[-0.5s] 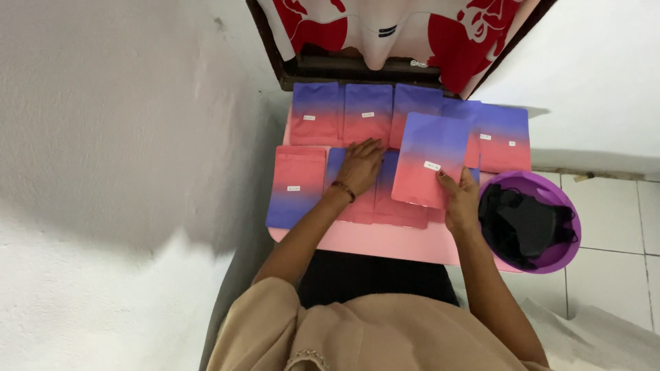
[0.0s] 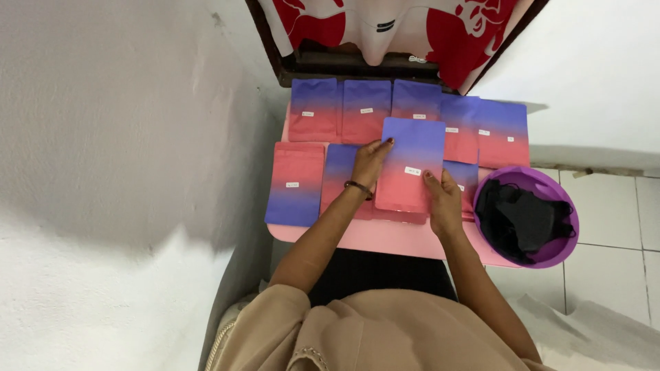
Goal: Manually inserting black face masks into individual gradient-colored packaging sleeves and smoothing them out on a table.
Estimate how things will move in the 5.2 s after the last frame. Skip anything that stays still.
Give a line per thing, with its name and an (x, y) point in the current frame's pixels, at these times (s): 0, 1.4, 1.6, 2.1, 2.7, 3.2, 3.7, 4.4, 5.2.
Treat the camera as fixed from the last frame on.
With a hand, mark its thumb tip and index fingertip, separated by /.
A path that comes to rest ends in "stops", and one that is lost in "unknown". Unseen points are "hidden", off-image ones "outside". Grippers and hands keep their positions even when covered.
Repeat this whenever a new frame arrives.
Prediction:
left hand: (392, 141)/(394, 140) (398, 191)/(394, 181) (393, 189)/(389, 179) (390, 186)/(386, 175) (395, 184)/(389, 168) (393, 186)/(387, 171) (393, 186)/(388, 170) (392, 186)/(384, 167) (387, 189)/(374, 159)
right hand: (427, 172)/(426, 168) (425, 185)/(426, 179) (422, 188)/(424, 181) (413, 196)/(437, 164) (407, 202)/(423, 169) (403, 206)/(418, 171) stops

